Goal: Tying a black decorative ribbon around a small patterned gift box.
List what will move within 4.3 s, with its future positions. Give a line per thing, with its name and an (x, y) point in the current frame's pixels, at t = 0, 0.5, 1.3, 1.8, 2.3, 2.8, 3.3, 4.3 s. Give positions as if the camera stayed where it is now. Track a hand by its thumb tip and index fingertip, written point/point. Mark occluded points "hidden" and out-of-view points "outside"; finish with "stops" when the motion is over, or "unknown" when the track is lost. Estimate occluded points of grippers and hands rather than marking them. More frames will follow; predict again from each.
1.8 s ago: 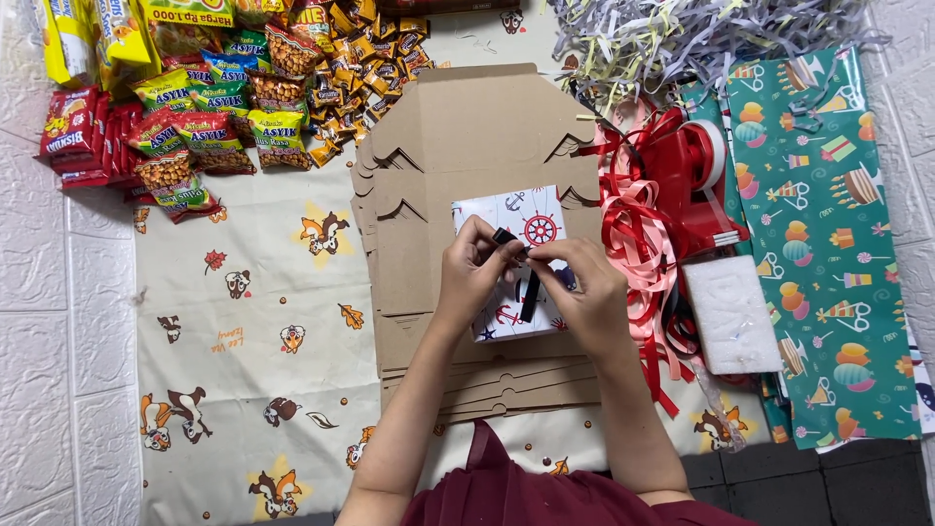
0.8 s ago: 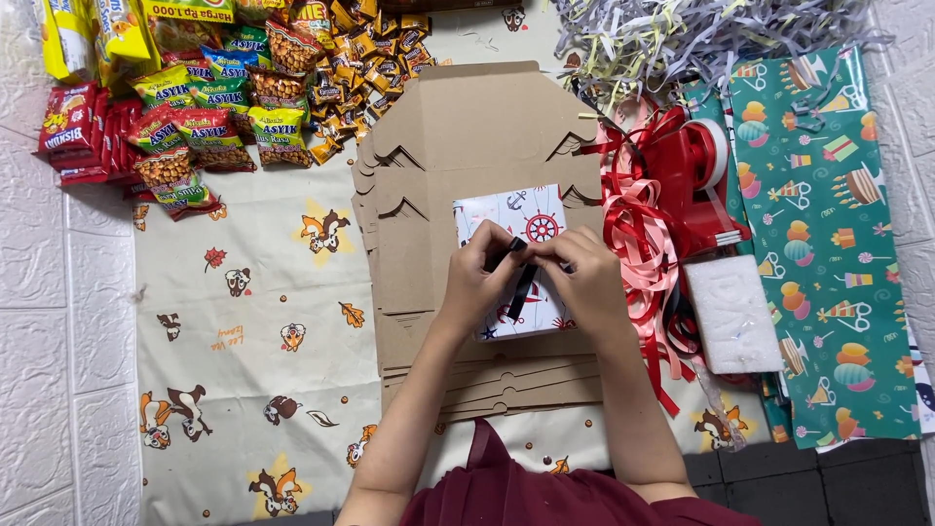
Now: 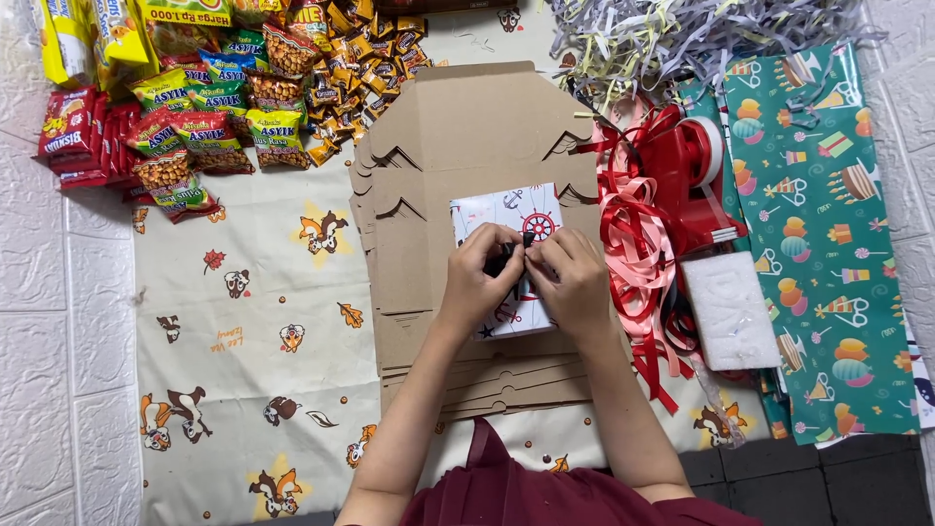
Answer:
left hand: (521, 249)/(513, 254) (520, 242)/(504, 250) (494, 272)/(472, 288) (486, 263)/(489, 254) (497, 265)/(515, 254) (518, 254)/(522, 247) stops
right hand: (528, 249)/(535, 261) (523, 244)/(530, 234) (545, 224)/(545, 220) (559, 231)/(559, 217) (511, 295)/(506, 284) (516, 301)/(513, 291) (520, 317)/(524, 305) (522, 287)/(519, 284)

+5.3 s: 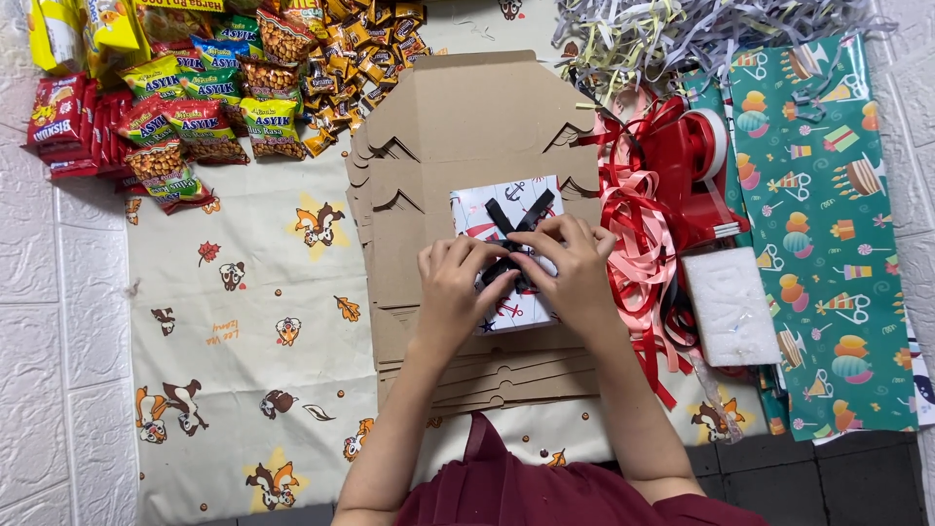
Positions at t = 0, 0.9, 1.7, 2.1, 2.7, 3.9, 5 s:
left hand: (514, 271)/(504, 254) (521, 251)/(516, 245) (528, 255)/(513, 243) (526, 259)/(513, 236) (508, 232)/(495, 216) (495, 263)/(502, 271) (484, 253)/(493, 256)
right hand: (515, 251)/(514, 241) (522, 239)/(520, 237) (536, 239)/(536, 236) (538, 228)/(526, 214) (550, 239)/(566, 182) (548, 199)/(539, 200) (579, 213)/(588, 223)

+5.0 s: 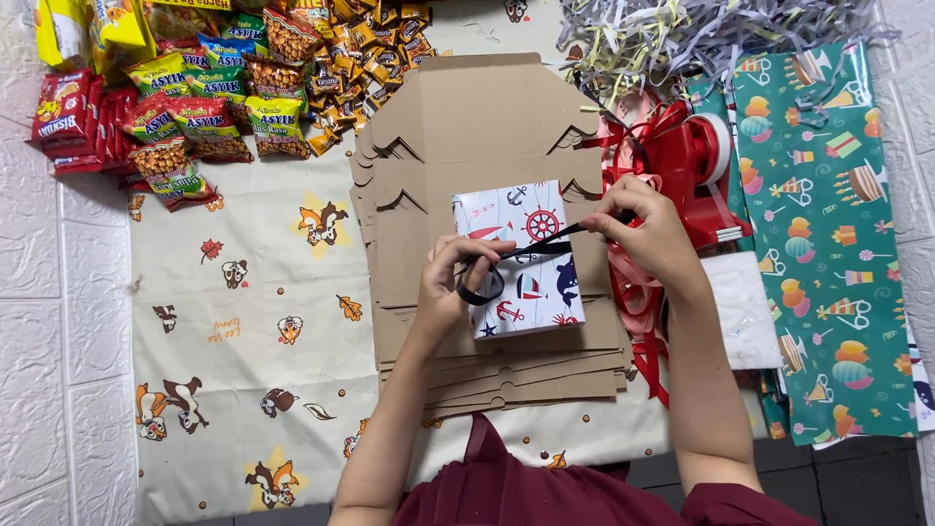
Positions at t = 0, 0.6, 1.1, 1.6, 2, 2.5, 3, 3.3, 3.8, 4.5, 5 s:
left hand: (489, 254)/(497, 257) (496, 268)/(477, 265) (504, 282)/(502, 284) (507, 277)/(508, 276) (507, 278)/(509, 275) (503, 278)/(510, 274) (504, 280)/(497, 278) (511, 288)/(502, 286) (466, 282)/(463, 295) (482, 319)/(475, 308) (503, 328)/(505, 317)
right hand: (583, 215)/(592, 225) (588, 178)/(582, 199) (576, 185)/(564, 201) (573, 195)/(577, 211) (588, 231)/(583, 230) (571, 231)/(564, 201) (566, 258)/(527, 243) (565, 264)/(522, 244) stops

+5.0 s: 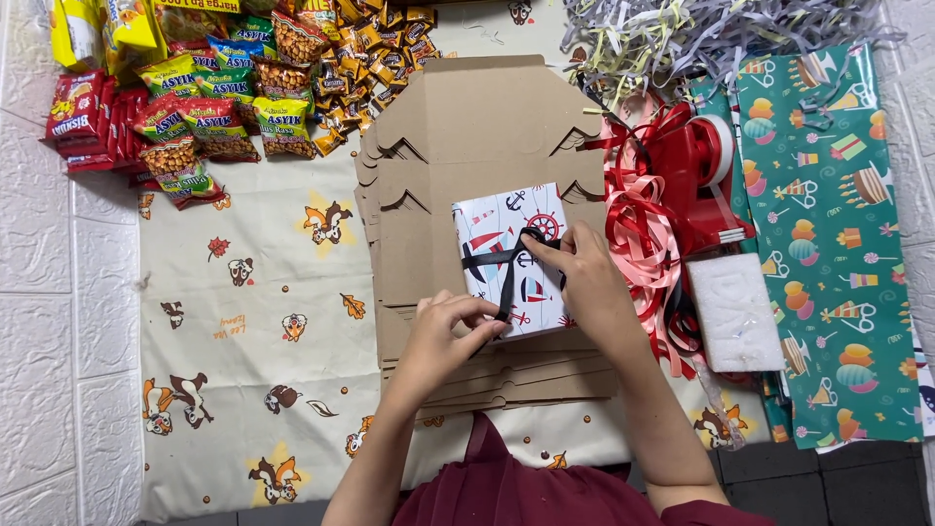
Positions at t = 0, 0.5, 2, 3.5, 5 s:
left hand: (504, 326)/(505, 314) (527, 281)/(528, 278) (511, 234)/(521, 218) (512, 229)/(524, 212) (517, 232)/(498, 237)
right hand: (568, 267)/(527, 243) (570, 268)/(529, 244) (517, 236)/(518, 230) (525, 240)/(533, 220) (528, 243)/(527, 234)

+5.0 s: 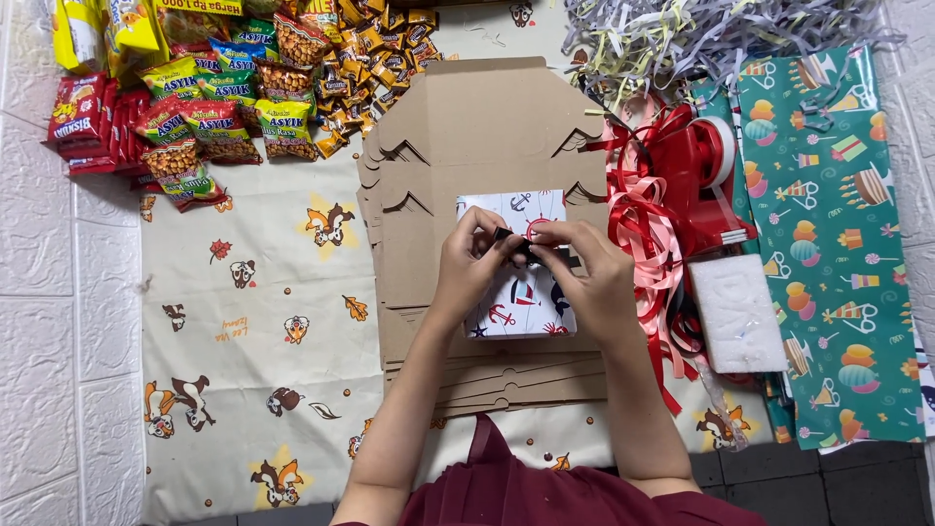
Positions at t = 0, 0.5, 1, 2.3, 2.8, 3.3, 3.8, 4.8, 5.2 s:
left hand: (521, 235)/(503, 240) (517, 234)/(494, 236) (519, 239)/(496, 241) (516, 236)/(498, 246) (514, 248)/(490, 265) (508, 286)/(486, 303) (526, 343)/(486, 317) (512, 268)/(525, 252) (498, 267)/(507, 252)
right hand: (534, 245)/(532, 236) (516, 261)/(509, 251) (521, 250)/(519, 240) (520, 233)/(524, 223) (532, 216)/(534, 213) (532, 202)/(534, 203) (532, 226)/(546, 186) (546, 221)/(533, 232) (576, 225)/(561, 212)

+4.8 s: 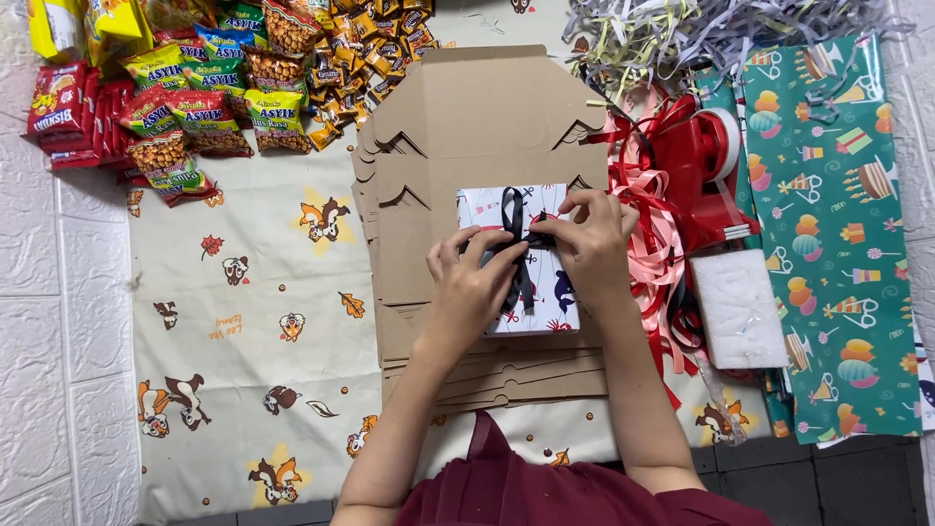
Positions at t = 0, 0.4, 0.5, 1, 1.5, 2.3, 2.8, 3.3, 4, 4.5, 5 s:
small nautical-patterned gift box: (517, 259) (517, 259) (517, 259) (517, 255) (520, 231) stops
black ribbon: (519, 241) (516, 247) (516, 246) (515, 240) (519, 217) (519, 224) (521, 230) (515, 220) (515, 232) stops
left hand: (511, 266)/(525, 249) (497, 265)/(506, 250) (451, 249)/(455, 233) (480, 266)/(451, 219) (492, 249)/(455, 200) (493, 277)/(458, 232) (476, 277)/(449, 234) (470, 273)/(458, 241) (453, 273)/(437, 237) (467, 267)/(454, 229) (453, 231)/(436, 195)
right hand: (547, 218)/(533, 229) (577, 222)/(562, 209) (588, 224)/(583, 199) (586, 229)/(574, 190) (572, 216)/(580, 169) (564, 260)/(577, 220) (592, 261)/(604, 225) (573, 275)/(574, 241) (573, 282)/(586, 247) (564, 276)/(578, 232) (583, 237)/(586, 198)

